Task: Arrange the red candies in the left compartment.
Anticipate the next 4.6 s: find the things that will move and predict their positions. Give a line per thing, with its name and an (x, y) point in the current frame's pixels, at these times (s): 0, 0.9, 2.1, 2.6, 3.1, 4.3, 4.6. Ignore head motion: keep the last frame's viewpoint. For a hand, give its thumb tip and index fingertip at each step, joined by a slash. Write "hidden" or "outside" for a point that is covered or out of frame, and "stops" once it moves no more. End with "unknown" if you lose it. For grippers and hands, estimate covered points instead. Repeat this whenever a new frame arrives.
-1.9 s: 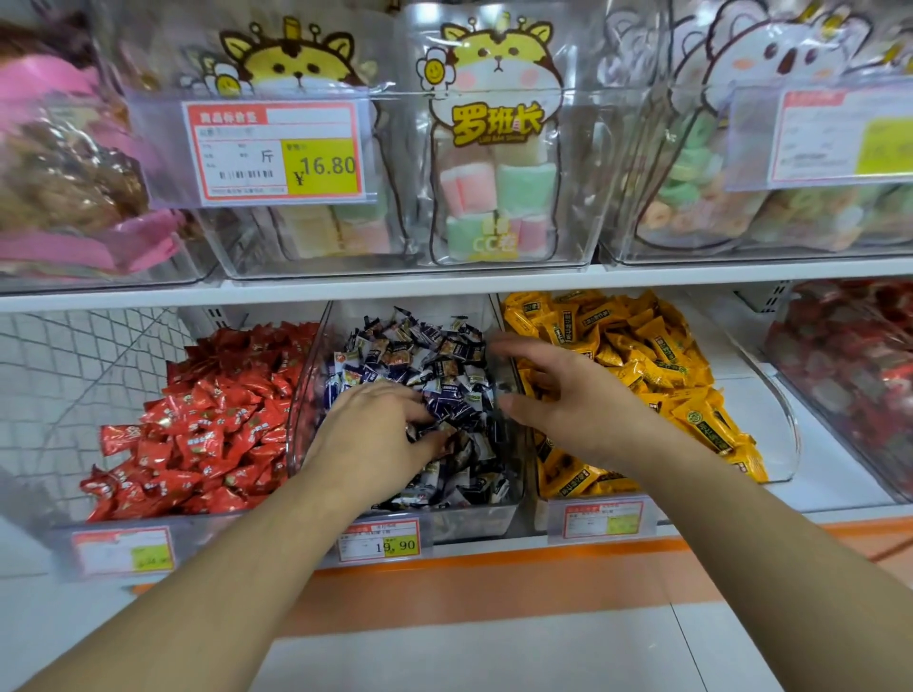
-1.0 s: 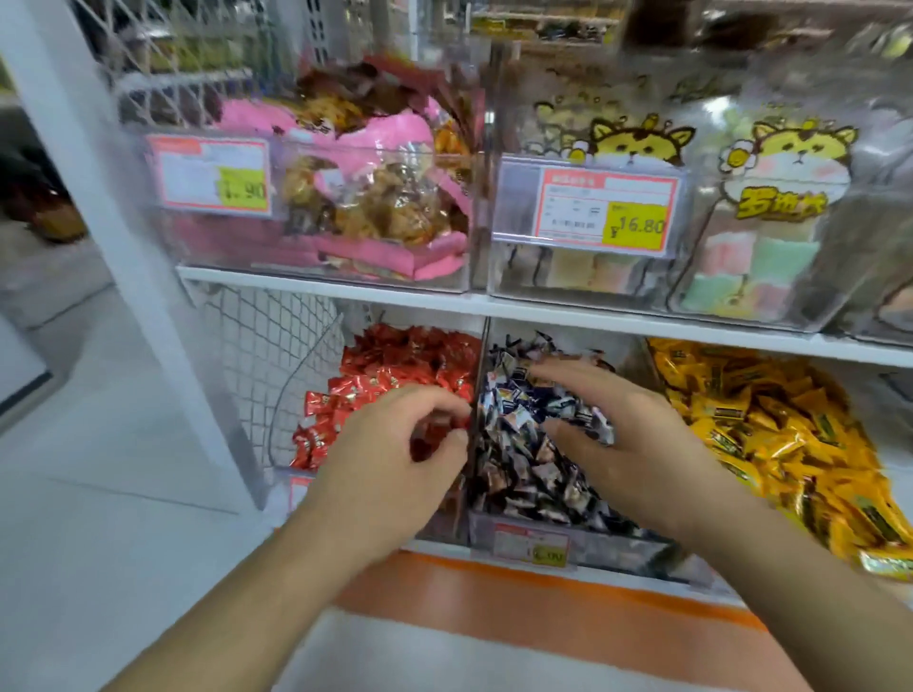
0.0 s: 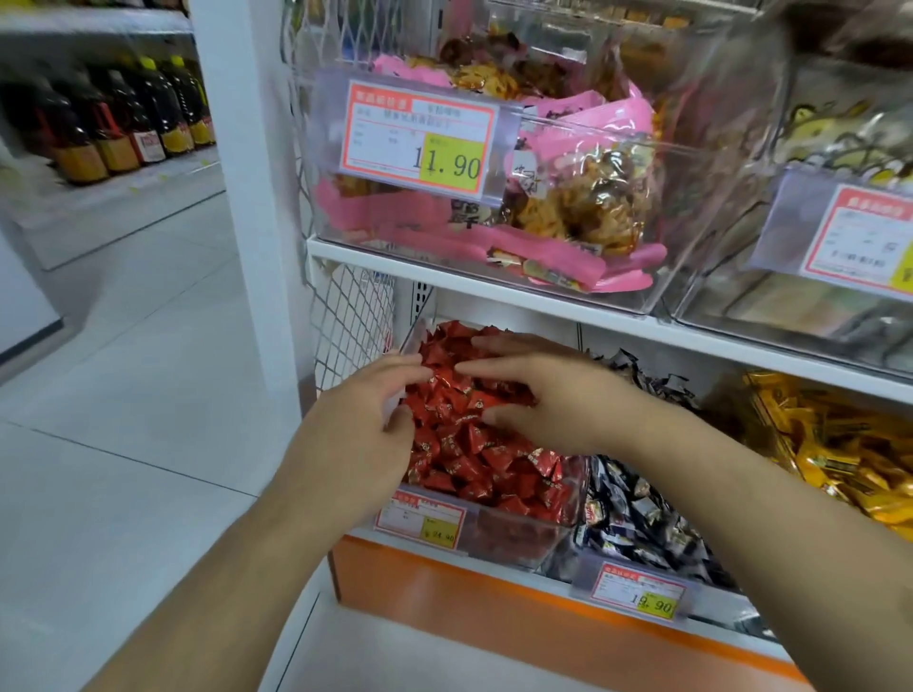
pile of red wrapped candies: (468, 428) (459, 412) (473, 398) (475, 428) (476, 420) (468, 421) (465, 424)
left hand: (404, 404)/(437, 362) (414, 399)/(438, 367) (420, 409)/(446, 388) (416, 407)/(447, 383) (418, 415)/(447, 396) (380, 407)/(415, 354) (379, 408)/(413, 356)
right hand: (479, 414)/(450, 358) (457, 451)/(424, 419) (517, 464)/(417, 439) (528, 426)/(424, 393) (509, 493)/(431, 424) (500, 452)/(416, 421) (510, 445)/(434, 411)

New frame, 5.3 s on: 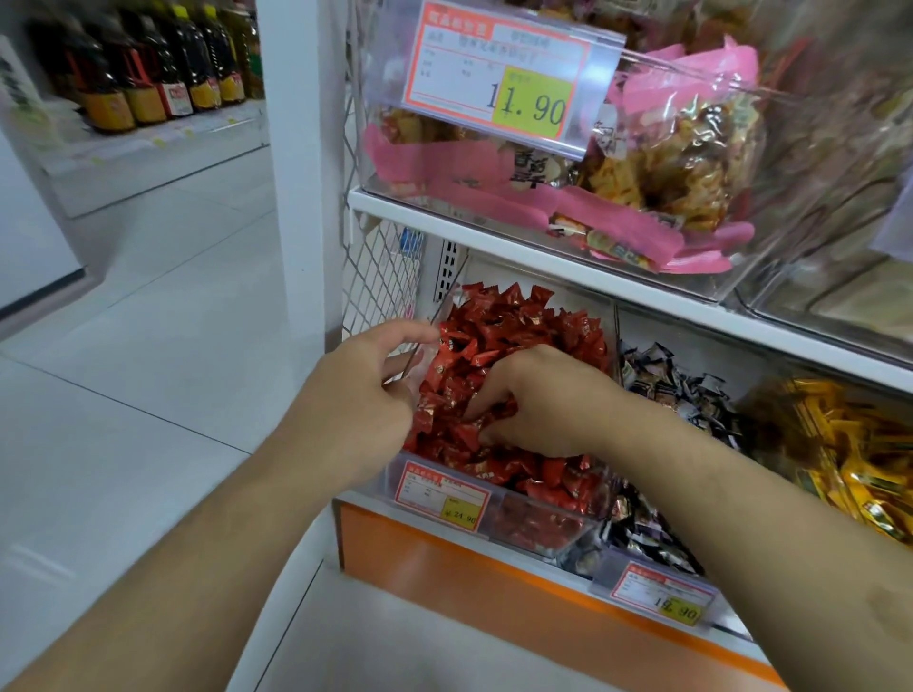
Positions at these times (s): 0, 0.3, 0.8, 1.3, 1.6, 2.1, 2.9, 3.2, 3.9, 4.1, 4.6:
pile of red wrapped candies: (485, 399) (487, 402) (484, 399) (489, 403) (519, 397) (525, 389) (529, 392) (527, 395) (529, 389) stops
left hand: (412, 374)/(449, 328) (412, 377)/(450, 334) (408, 380)/(451, 340) (412, 374)/(455, 342) (437, 376)/(479, 329) (558, 405)/(557, 389) (578, 414)/(555, 412) (522, 392)/(517, 401) (554, 418)/(556, 419) (530, 403)/(535, 409) (585, 438)/(576, 408)
right hand: (474, 433)/(456, 408) (492, 402)/(480, 385) (476, 446)/(452, 425) (502, 405)/(473, 385) (593, 408)/(579, 372) (623, 427)/(614, 379) (622, 429)/(616, 382) stops

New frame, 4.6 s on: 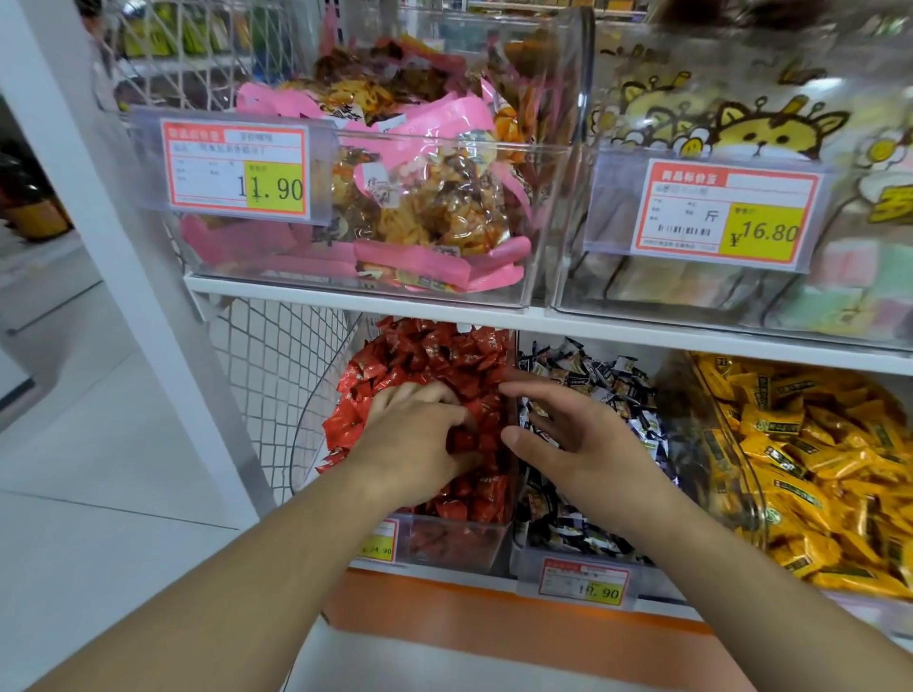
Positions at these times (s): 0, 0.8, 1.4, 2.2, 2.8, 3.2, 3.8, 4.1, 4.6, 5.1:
left hand: (493, 447)/(486, 419) (454, 417)/(464, 378) (457, 445)/(460, 428) (499, 413)/(493, 379) (500, 438)/(492, 396) (492, 385)/(484, 346) (485, 408)/(480, 379) (484, 412)/(479, 388) (478, 412)/(486, 364) (478, 444)/(488, 394)

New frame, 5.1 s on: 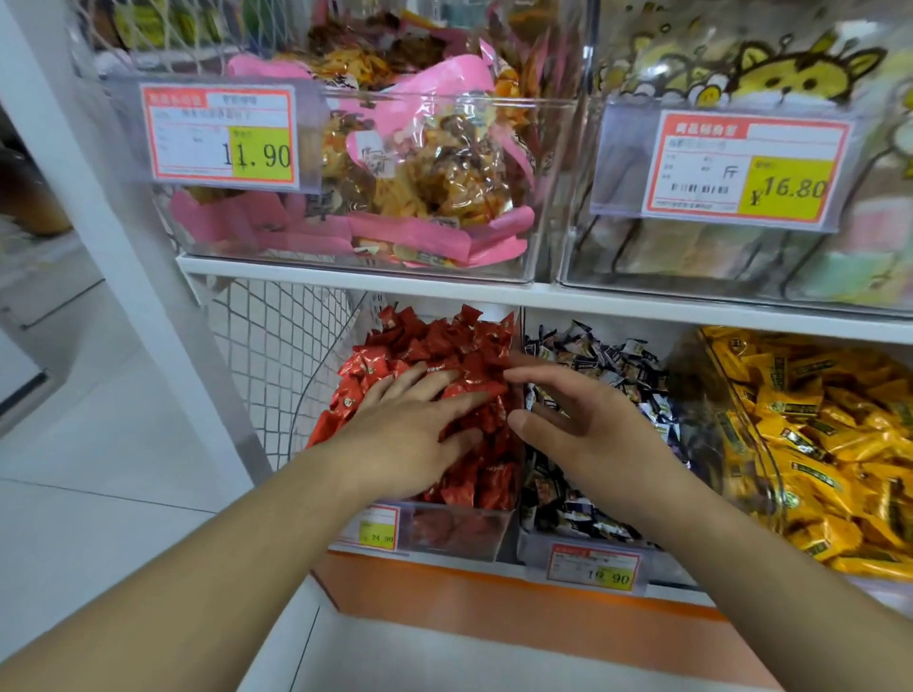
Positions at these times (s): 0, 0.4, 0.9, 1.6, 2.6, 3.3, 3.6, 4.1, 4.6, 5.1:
left hand: (484, 428)/(494, 378) (477, 386)/(487, 349) (504, 463)/(495, 414) (478, 401)/(472, 381) (478, 421)/(475, 409) (455, 438)/(486, 427) (461, 468)/(489, 443) (414, 442)/(484, 402) (465, 441)/(492, 437) (475, 468)/(501, 418)

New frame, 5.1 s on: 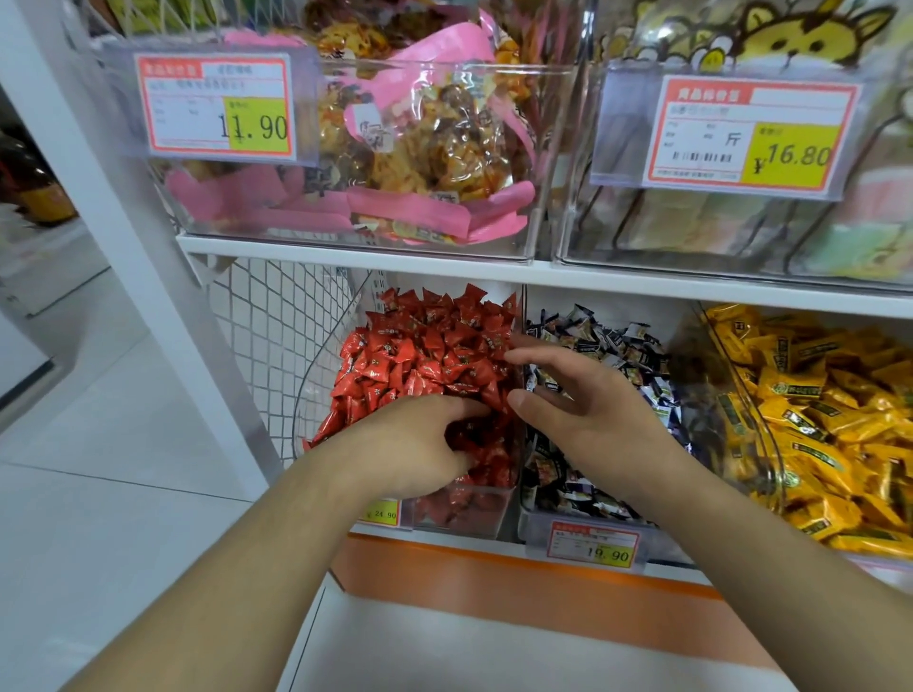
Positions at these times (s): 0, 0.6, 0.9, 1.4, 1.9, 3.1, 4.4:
left hand: (475, 449)/(502, 400) (449, 432)/(475, 401) (453, 434)/(489, 407) (445, 423)/(484, 367) (465, 408)/(457, 349) (469, 426)/(479, 351) (538, 429)/(549, 370)
right hand: (512, 393)/(502, 359) (510, 394)/(500, 360) (511, 393)/(499, 359) (511, 394)/(502, 359) (510, 393)/(503, 359) (511, 391)/(502, 358) (564, 474)/(553, 397)

